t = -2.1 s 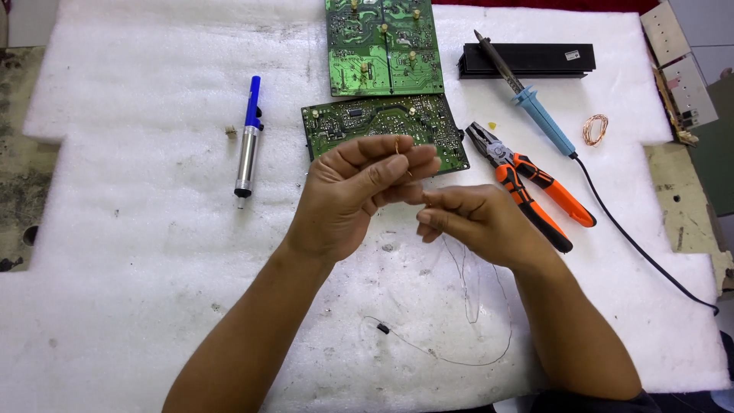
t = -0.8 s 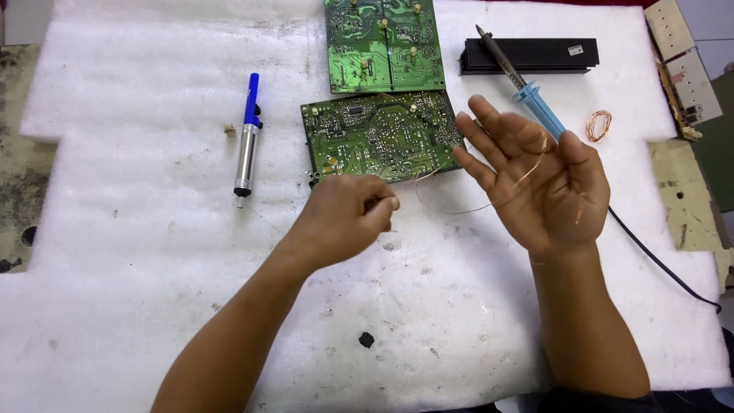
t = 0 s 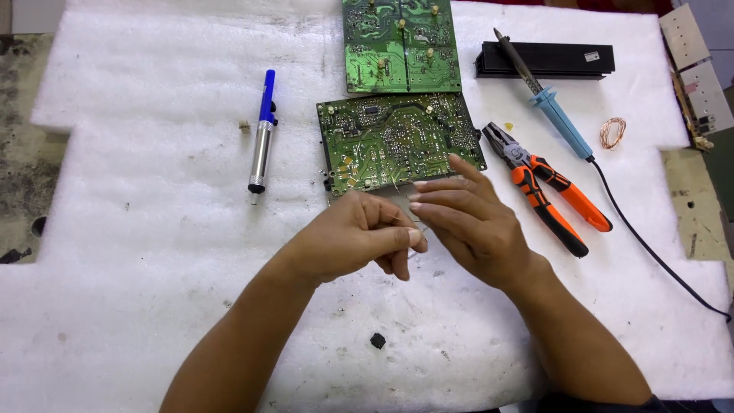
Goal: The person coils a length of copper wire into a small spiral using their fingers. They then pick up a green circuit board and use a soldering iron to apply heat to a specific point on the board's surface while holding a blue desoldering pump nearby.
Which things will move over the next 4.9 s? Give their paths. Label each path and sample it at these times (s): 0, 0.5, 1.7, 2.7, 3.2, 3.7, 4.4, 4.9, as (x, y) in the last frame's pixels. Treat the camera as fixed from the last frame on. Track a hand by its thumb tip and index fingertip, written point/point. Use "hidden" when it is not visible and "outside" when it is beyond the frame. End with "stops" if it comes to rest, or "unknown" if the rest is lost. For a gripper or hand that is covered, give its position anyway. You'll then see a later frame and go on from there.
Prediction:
thin copper wire: (408, 218) (409, 207) (393, 199) (419, 219) (417, 213) (416, 214) (361, 174) (419, 198)
left hand: (421, 236)/(424, 251) (401, 201)/(409, 215) (385, 172)/(372, 130) (405, 240)/(421, 233) (400, 213)/(409, 219) (415, 235)/(422, 245) (338, 165)/(346, 135) (409, 198)/(418, 169)
right hand: (423, 220)/(414, 210) (515, 191)/(532, 164) (420, 251)/(407, 232) (532, 220)/(557, 159) (481, 204)/(489, 216) (432, 237)/(399, 231) (440, 210)/(432, 199) (451, 232)/(449, 222)

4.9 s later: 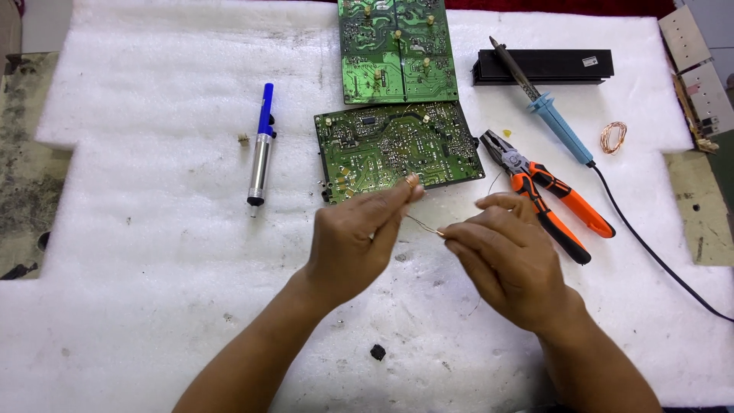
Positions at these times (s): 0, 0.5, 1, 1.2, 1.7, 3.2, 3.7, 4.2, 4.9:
thin copper wire: (415, 209) (401, 203) (429, 200) (437, 218) (353, 197) (416, 238) (413, 242) (424, 249) (434, 262)
left hand: (405, 208)/(413, 180) (396, 225)/(418, 190) (419, 216)/(430, 196) (433, 241)/(443, 223) (335, 202)/(341, 191) (412, 232)/(420, 247) (414, 246)/(418, 251) (420, 242)/(425, 257) (432, 271)/(435, 273)
right hand: (448, 243)/(445, 232) (431, 247)/(414, 223) (435, 234)/(432, 220) (440, 232)/(452, 223) (447, 216)/(444, 204) (434, 235)/(423, 209) (423, 246)/(411, 231) (431, 247)/(427, 245) (437, 256)/(427, 252)

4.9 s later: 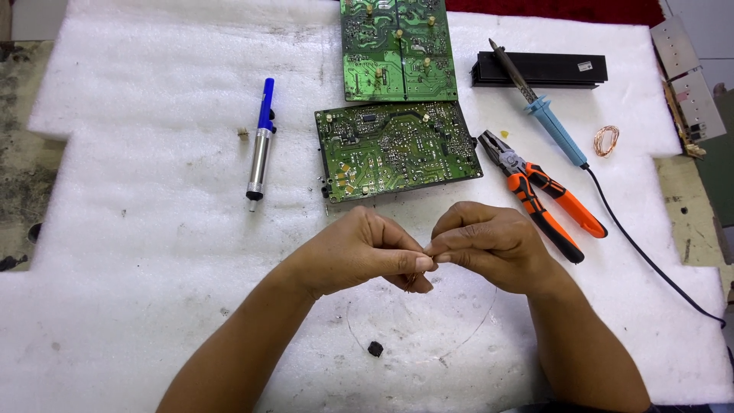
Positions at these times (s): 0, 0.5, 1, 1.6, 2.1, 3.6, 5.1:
thin copper wire: (432, 259) (402, 210) (378, 174) (437, 216) (412, 204) (425, 219) (432, 233)
left hand: (431, 268)/(433, 270) (394, 187)/(409, 184) (381, 176)/(386, 161) (429, 224)/(438, 218) (405, 203)/(424, 201) (426, 228)/(441, 206) (427, 231)/(434, 226)
right hand: (436, 253)/(425, 249) (417, 233)/(405, 207) (407, 254)/(396, 242) (499, 212)/(485, 222) (434, 218)/(428, 205) (440, 212)/(432, 201) (431, 222)/(432, 214)

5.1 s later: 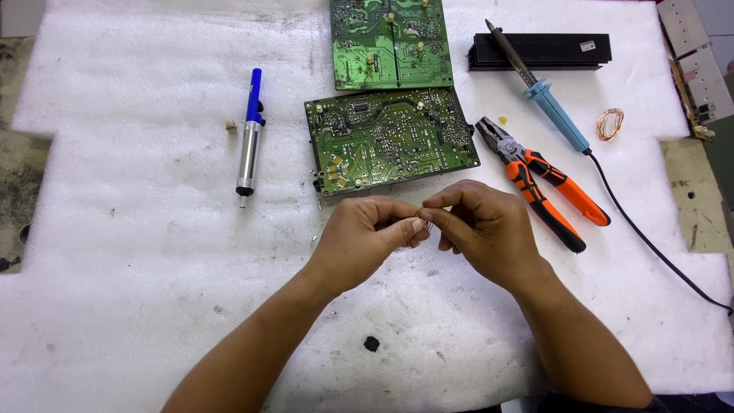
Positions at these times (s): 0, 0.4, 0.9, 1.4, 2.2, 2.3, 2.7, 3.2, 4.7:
thin copper wire: (427, 225) (425, 224) (413, 223) (419, 219) (414, 205) (416, 206) (413, 207) (417, 200) (414, 206)
left hand: (421, 223)/(428, 217) (415, 227)/(418, 204) (408, 211)/(416, 206) (414, 208)/(417, 197) (404, 192)/(403, 195) (406, 195)/(408, 191) (403, 200)/(408, 179) (400, 193)/(406, 176) (400, 196)/(402, 193)
right hand: (426, 214)/(427, 206) (433, 207)/(436, 200) (428, 214)/(420, 203) (426, 206)/(425, 189) (409, 228)/(434, 159) (413, 226)/(432, 161) (422, 209)/(432, 192) (448, 185)/(449, 179) (443, 190)/(417, 190)

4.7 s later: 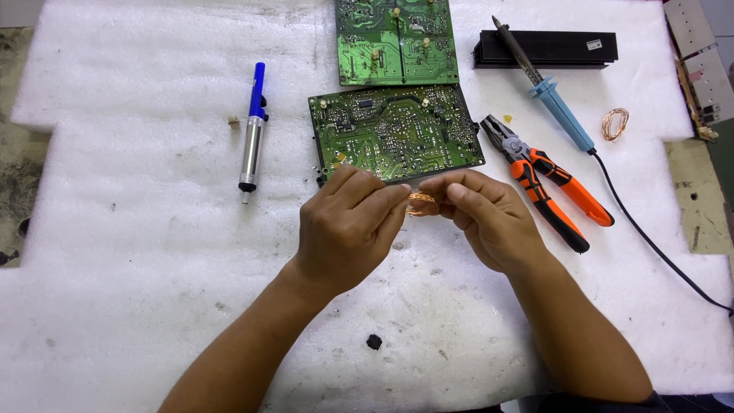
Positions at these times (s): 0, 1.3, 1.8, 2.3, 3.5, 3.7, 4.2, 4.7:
thin copper wire: (420, 204) (421, 206) (417, 219) (422, 217) (427, 208) (432, 209) (406, 206) (419, 206)
left hand: (406, 194)/(408, 191) (419, 208)/(419, 204) (414, 211)/(415, 207) (413, 210)/(416, 205) (423, 203)/(425, 197) (428, 208)/(428, 204) (415, 198)/(414, 191) (425, 203)/(424, 199)
right hand: (449, 189)/(423, 188) (426, 198)/(424, 193) (427, 211)/(421, 224) (433, 203)/(422, 199) (435, 205)/(430, 205) (438, 197)/(428, 210) (419, 198)/(422, 190) (428, 206)/(426, 213)

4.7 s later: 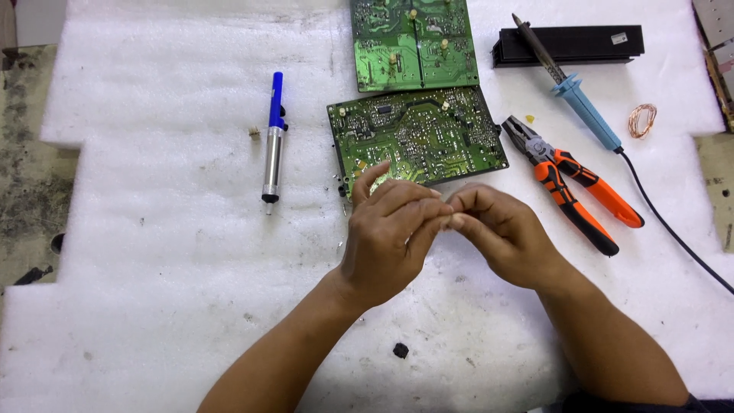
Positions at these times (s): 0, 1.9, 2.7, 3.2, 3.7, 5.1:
thin copper wire: (445, 220) (635, 87) stops
small black ferrite core: (400, 350) (253, 168) (210, 144) stops
dark green circuit board with brown component side: (416, 139) (416, 139) (408, 109) (404, 86) (423, 89) (427, 134)
left hand: (451, 216)/(449, 212) (249, 179)/(243, 174) (310, 157)/(301, 146) (342, 161)/(338, 149) (349, 167)/(342, 146) (385, 204)/(377, 142)

